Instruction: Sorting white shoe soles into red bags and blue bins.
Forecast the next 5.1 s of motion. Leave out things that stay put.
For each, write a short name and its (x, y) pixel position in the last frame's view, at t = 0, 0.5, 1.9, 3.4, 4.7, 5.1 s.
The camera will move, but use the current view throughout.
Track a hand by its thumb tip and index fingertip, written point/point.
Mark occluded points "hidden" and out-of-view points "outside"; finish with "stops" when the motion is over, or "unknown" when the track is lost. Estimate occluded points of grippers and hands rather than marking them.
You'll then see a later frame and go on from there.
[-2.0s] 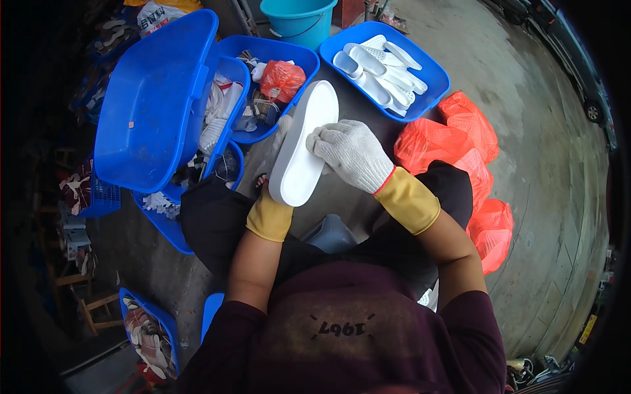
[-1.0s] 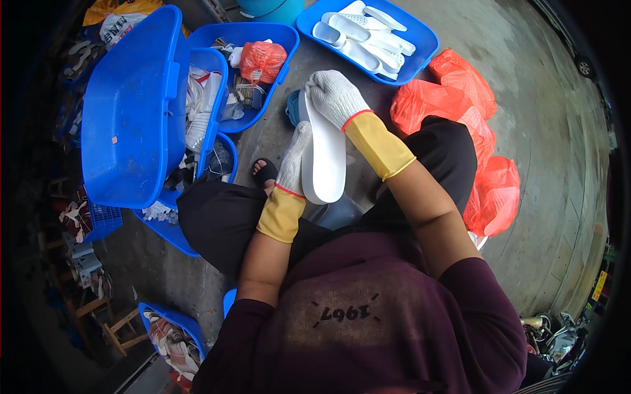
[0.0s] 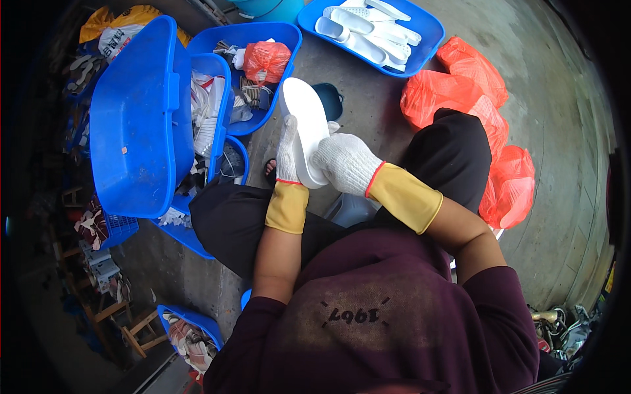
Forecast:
white shoe sole: (306, 133) (324, 133) (358, 99) hidden hidden hidden
white shoe sole: hidden hidden hidden (439, 194) (295, 154) (303, 138)
left hand: (289, 121)/(312, 112) (293, 118)/(318, 109) (340, 78)/(361, 81) (375, 100)/(365, 97) (289, 152)/(297, 151) (298, 135)/(304, 139)
right hand: (334, 169)/(328, 168) (311, 80)/(306, 80) (363, 77)/(355, 74) (439, 194)/(441, 194) (316, 130)/(308, 124) (325, 120)/(318, 117)

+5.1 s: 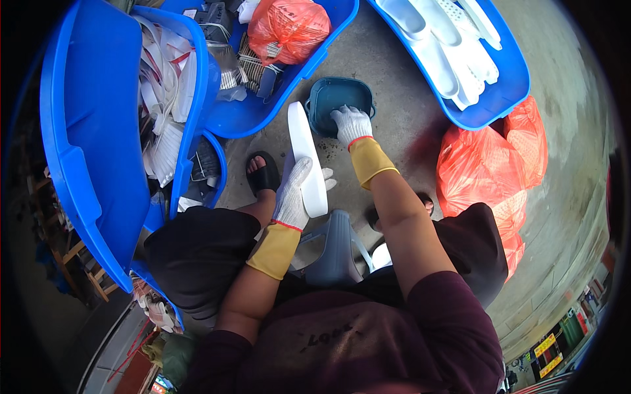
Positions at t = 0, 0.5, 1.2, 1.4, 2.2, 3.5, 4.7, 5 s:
white shoe sole: (307, 159) (314, 160) (355, 200) (363, 216) (370, 230) (392, 218) hidden hidden
left hand: (302, 160)/(307, 154) (295, 160)/(324, 145) (330, 198)/(369, 189) (343, 217)/(375, 202) (351, 221)/(386, 206) (368, 215)/(403, 206) (401, 139)/(375, 117) (386, 165)/(368, 140)
right hand: (343, 122)/(335, 113) (317, 154)/(311, 149) (350, 215)/(344, 211) (386, 155)/(378, 143) (388, 173)/(379, 162) (389, 226)/(377, 225) (407, 280)/(416, 284) (411, 273)/(413, 276)

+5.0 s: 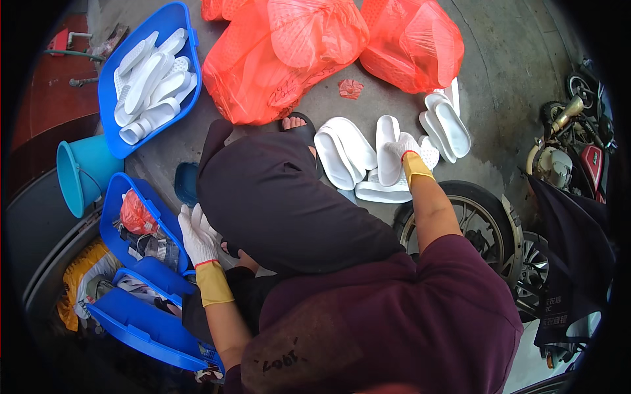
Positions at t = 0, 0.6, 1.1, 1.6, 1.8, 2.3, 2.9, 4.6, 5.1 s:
white shoe sole: (388, 150) (142, 227) (201, 249) (208, 241) (202, 241) (196, 239) (190, 246) (198, 243) (214, 241)
left hand: (177, 216)/(183, 205) (103, 260)/(116, 181) (187, 253)/(195, 233) (201, 246)/(210, 230) (194, 247)/(203, 230) (187, 248)/(189, 227) (183, 260)/(185, 234) (192, 253)/(196, 235) (199, 246)/(211, 222)
right hand: (387, 145)/(398, 141) (131, 240)/(131, 247) (180, 242)/(195, 244) (207, 192)/(201, 192) (212, 185)/(207, 186) (180, 236)/(179, 237) (208, 259)/(211, 263) (218, 255)/(219, 252) (180, 214)/(183, 211)

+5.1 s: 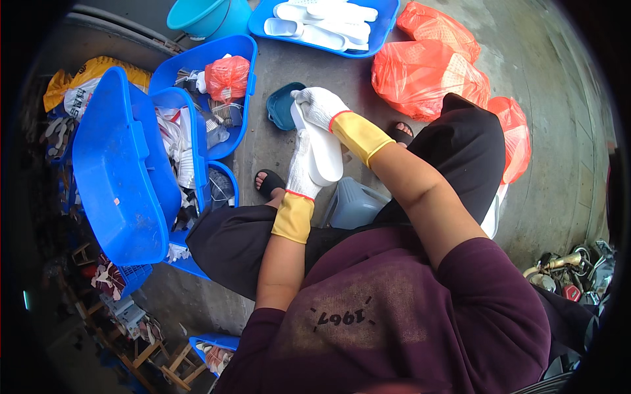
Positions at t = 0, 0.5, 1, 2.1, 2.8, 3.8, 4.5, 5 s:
white shoe sole: (319, 142) (313, 128) (303, 122) outside hidden hidden hidden hidden
white shoe sole: hidden hidden hidden (438, 168) (406, 179) (355, 90) (306, 166) (311, 156)
white shoe sole: hidden hidden hidden (451, 172) (425, 179) (362, 87) (359, 118) (359, 118)
left hand: (306, 131)/(330, 127) (294, 128)/(316, 119) (320, 122)/(316, 107) outside (316, 62)/(299, 70) (282, 87)/(317, 87) (320, 169)/(315, 152) (291, 168)/(316, 156)
right hand: (302, 100)/(303, 102) (306, 138)/(302, 138) (321, 134)/(316, 133) (452, 102)/(445, 100) (402, 172)/(423, 161) (371, 68)/(332, 73) (305, 159)/(298, 156) (306, 168)/(296, 168)

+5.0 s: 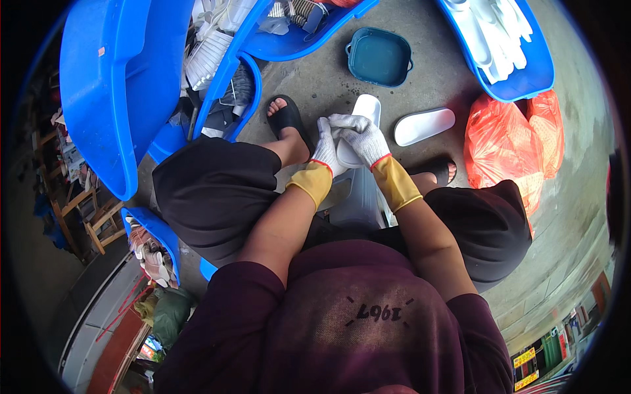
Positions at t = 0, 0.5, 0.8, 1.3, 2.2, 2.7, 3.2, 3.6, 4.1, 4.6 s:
white shoe sole: (359, 131) (363, 129) (361, 132) (350, 122) (378, 105) (335, 111) (336, 109) (343, 96) (375, 132) (381, 132)
left hand: (325, 117)/(359, 125) (344, 117)/(364, 117) (347, 115)/(361, 113) (340, 108)/(348, 116) (335, 93)/(361, 116) (323, 97)/(349, 99) (321, 92)/(345, 100) (317, 79)/(347, 83) (355, 90)/(383, 97) (357, 91)/(389, 89)
right hand: (343, 134)/(332, 126) (354, 117)/(352, 103) (361, 122)/(356, 108) (356, 119)/(345, 101) (378, 125)/(380, 114) (344, 113)/(354, 107) (375, 67)/(369, 59) (368, 66)/(360, 61) (368, 72)/(364, 68) (391, 134)/(386, 129)

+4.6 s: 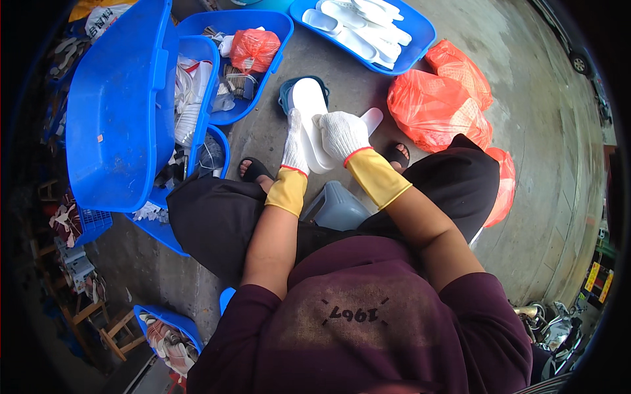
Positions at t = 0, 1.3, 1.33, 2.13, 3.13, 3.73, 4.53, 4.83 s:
white shoe sole: (314, 125) (333, 143) (331, 142) (346, 138) hidden hidden hidden hidden
white shoe sole: (363, 126) (363, 126) (363, 126) (363, 126) (363, 126) (362, 121) (345, 136) (339, 140)
left hand: (290, 111)/(314, 106) (322, 115)/(338, 119) (315, 114)/(333, 116) (343, 107)/(348, 112) (346, 105)/(343, 109) (345, 142)/(344, 148) (348, 145)/(358, 150) (336, 148)/(340, 159)
right hand: (326, 129)/(323, 131) (326, 100)/(325, 98) (323, 104)/(320, 102) (349, 109)/(348, 108) (371, 142)/(377, 144) (360, 144)/(358, 145) (358, 146)/(363, 146) (347, 157)/(352, 158)

